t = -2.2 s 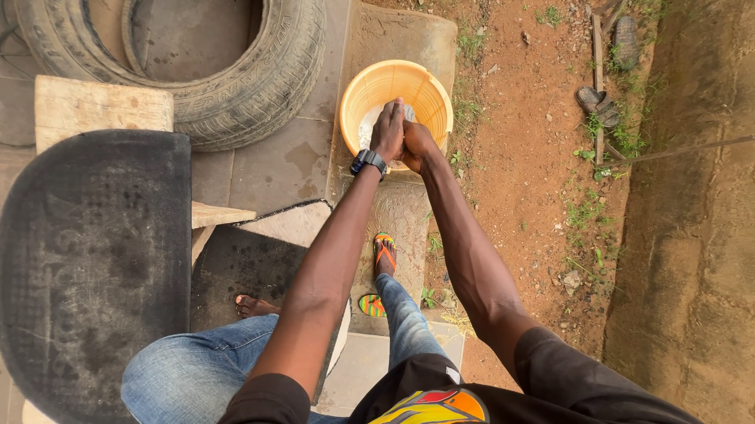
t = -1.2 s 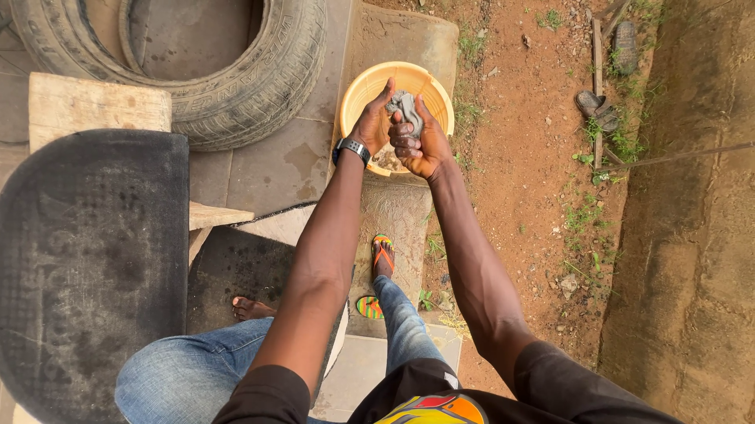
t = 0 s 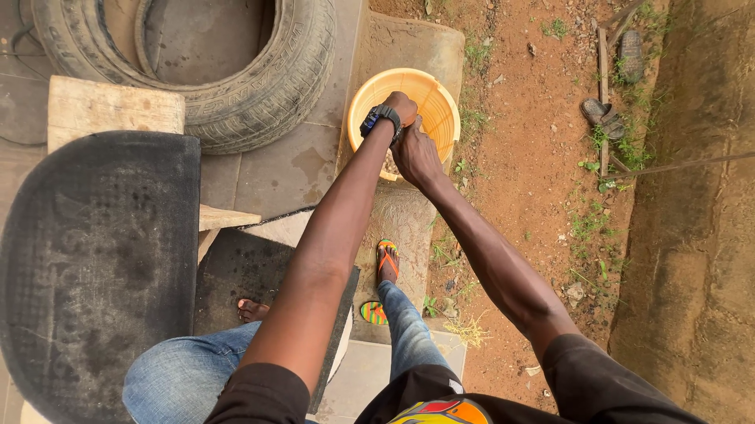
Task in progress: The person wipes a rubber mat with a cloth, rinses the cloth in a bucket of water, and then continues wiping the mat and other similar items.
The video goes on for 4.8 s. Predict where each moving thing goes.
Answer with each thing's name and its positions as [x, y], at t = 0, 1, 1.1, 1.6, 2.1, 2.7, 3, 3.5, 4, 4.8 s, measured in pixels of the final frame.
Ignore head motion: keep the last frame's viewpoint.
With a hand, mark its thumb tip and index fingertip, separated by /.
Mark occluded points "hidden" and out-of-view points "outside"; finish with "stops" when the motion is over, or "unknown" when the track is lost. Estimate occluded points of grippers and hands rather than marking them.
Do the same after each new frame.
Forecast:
grey-white cloth: [405, 127] [424, 122] [414, 120] [410, 109] [410, 99] [420, 89] [409, 113] [410, 101] [410, 101] [391, 87]
left hand: [416, 105]/[407, 111] [416, 118]/[438, 82] [405, 117]/[427, 82] [400, 112]/[413, 75] [392, 116]/[413, 78] [383, 104]/[428, 75] [399, 98]/[401, 87] [401, 106]/[396, 96] [402, 110]/[395, 104] [392, 100]/[385, 68]
right hand: [398, 138]/[418, 118] [420, 106]/[419, 128] [418, 105]/[413, 130] [417, 85]/[411, 114] [401, 93]/[405, 108] [427, 72]/[417, 96] [410, 97]/[404, 120] [422, 86]/[412, 112] [421, 82]/[415, 113] [404, 76]/[402, 92]

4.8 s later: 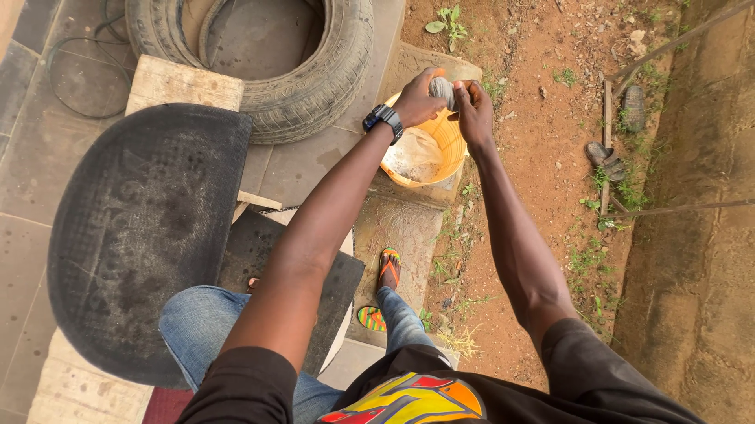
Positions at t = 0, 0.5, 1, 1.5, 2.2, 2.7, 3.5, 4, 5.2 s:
grey-white cloth: [442, 92] [370, 107] [228, 151] [133, 244] [104, 303] [95, 325] [142, 257] [142, 233] [132, 195]
black semicircular rubber mat: [147, 238] [147, 238] [147, 238] [147, 238] [147, 238] [147, 238] [163, 228] [163, 227] [156, 212]
left hand: [441, 103]/[439, 75] [367, 110]/[361, 100] [235, 167]/[213, 154] [145, 279]/[124, 271] [107, 331]/[119, 331] [76, 341]/[69, 327] [191, 297]/[128, 299] [190, 295]/[122, 296] [180, 277]/[115, 282]
right hand: [458, 82]/[452, 97] [385, 93]/[378, 94] [237, 134]/[240, 126] [138, 214]/[130, 214] [102, 251]/[105, 252] [96, 275]/[100, 264] [151, 283]/[122, 258] [133, 246]/[117, 229] [118, 208]/[107, 193]

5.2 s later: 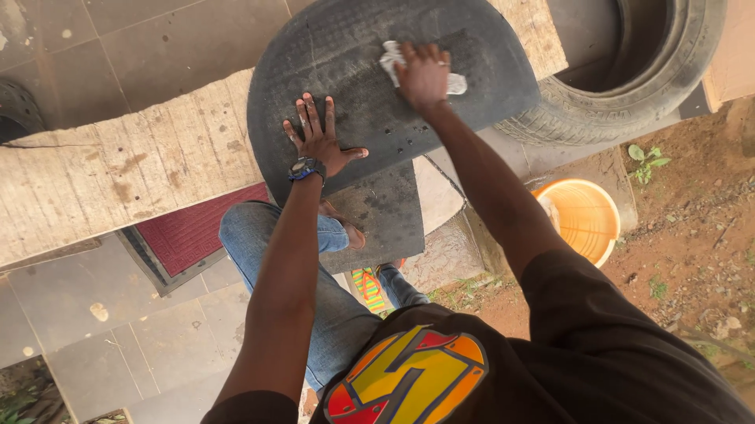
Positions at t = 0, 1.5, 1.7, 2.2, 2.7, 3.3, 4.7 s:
grey-white cloth: [415, 69] [430, 46] [340, 73] [426, 28] [380, 34] [363, 35] [436, 96]
left hand: [369, 154]/[327, 99] [372, 155]/[330, 101] [371, 154]/[330, 103] [368, 156]/[326, 102] [371, 157]/[329, 102] [371, 157]/[329, 102] [384, 184]/[340, 116]
right hand: [397, 65]/[406, 48] [415, 39]/[424, 18] [324, 75]/[318, 56] [413, 26]/[412, 4] [365, 31]/[368, 16] [350, 34]/[346, 15] [422, 98]/[433, 80]

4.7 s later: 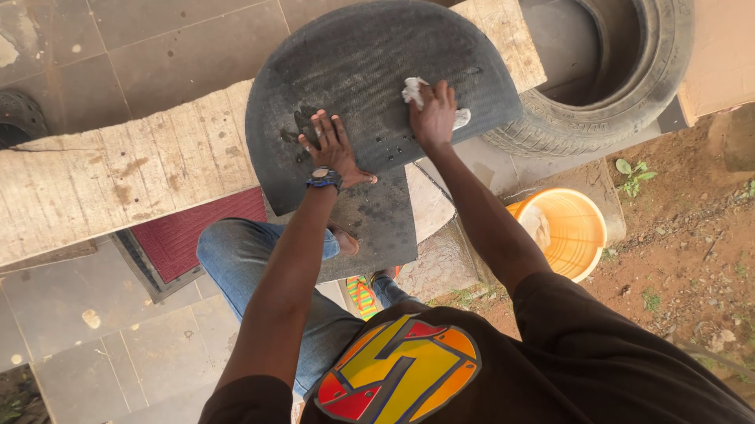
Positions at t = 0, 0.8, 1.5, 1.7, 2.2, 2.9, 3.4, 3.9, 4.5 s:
grey-white cloth: [427, 100] [510, 77] [488, 95] [464, 111] [439, 85] [462, 67] [484, 88] [476, 66] [391, 45]
black semicircular rubber mat: [377, 97] [383, 107] [366, 118] stops
left hand: [377, 183]/[336, 118] [376, 179]/[365, 125] [359, 186]/[349, 144] [366, 193]/[348, 145] [380, 166]/[354, 111] [381, 164]/[359, 103] stops
right hand: [414, 103]/[423, 85] [505, 82]/[513, 66] [489, 103]/[491, 84] [449, 113]/[447, 96] [447, 88]/[439, 74] [468, 68]/[461, 47] [491, 90]/[485, 75] [485, 67]/[478, 51] [395, 44]/[386, 27]

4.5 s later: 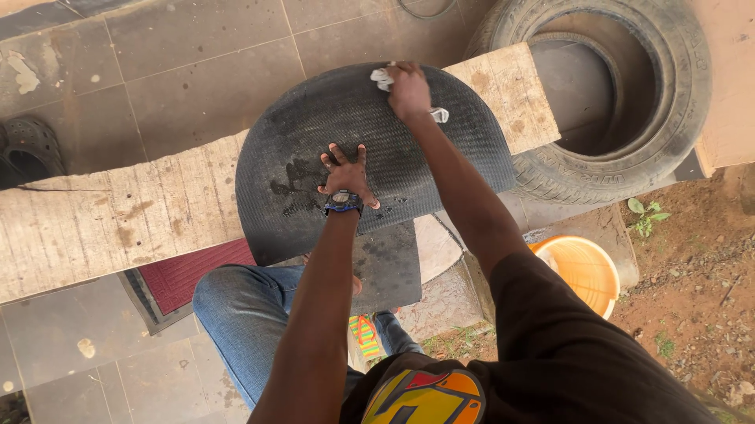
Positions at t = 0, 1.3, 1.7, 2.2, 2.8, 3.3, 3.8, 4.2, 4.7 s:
grey-white cloth: [396, 87] [503, 167] [506, 177] [503, 164] [403, 98] [456, 108] [402, 81] [333, 101] [428, 87]
left hand: [380, 207]/[363, 145] [364, 211]/[373, 176] [377, 228]/[378, 186] [357, 201]/[326, 147] stops
right hand: [400, 86]/[392, 70] [514, 162]/[519, 151] [518, 174]/[523, 161] [511, 149]/[523, 145] [385, 83]/[393, 73] [468, 94]/[475, 91] [404, 74]/[411, 69] [335, 91]/[340, 77] [435, 78]/[440, 72]

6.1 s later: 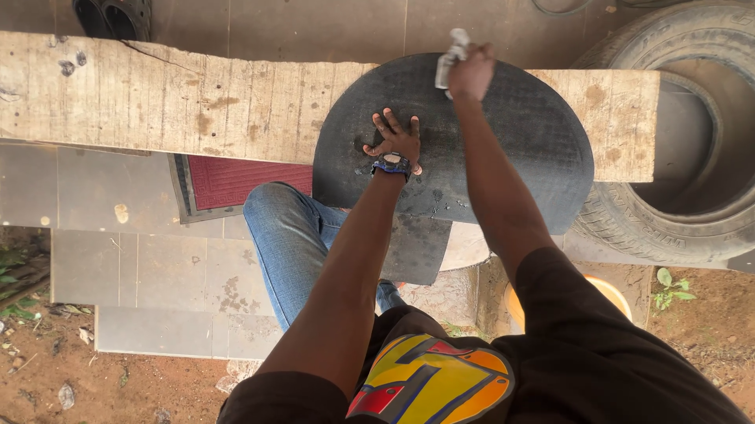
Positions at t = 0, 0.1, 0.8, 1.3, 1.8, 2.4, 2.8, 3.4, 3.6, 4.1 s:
grey-white cloth: [452, 61] [406, 69] [505, 87] [376, 93] [474, 80] [349, 117] [406, 86] [403, 74] [385, 83] [520, 109]
right hand: [461, 62]/[465, 54] [414, 71]/[419, 58] [523, 76]/[531, 68] [379, 92]/[371, 78] [487, 69]/[483, 56] [354, 118]/[330, 111] [417, 79]/[408, 64] [398, 78]/[395, 60] [374, 90]/[374, 72] [533, 99]/[541, 87]

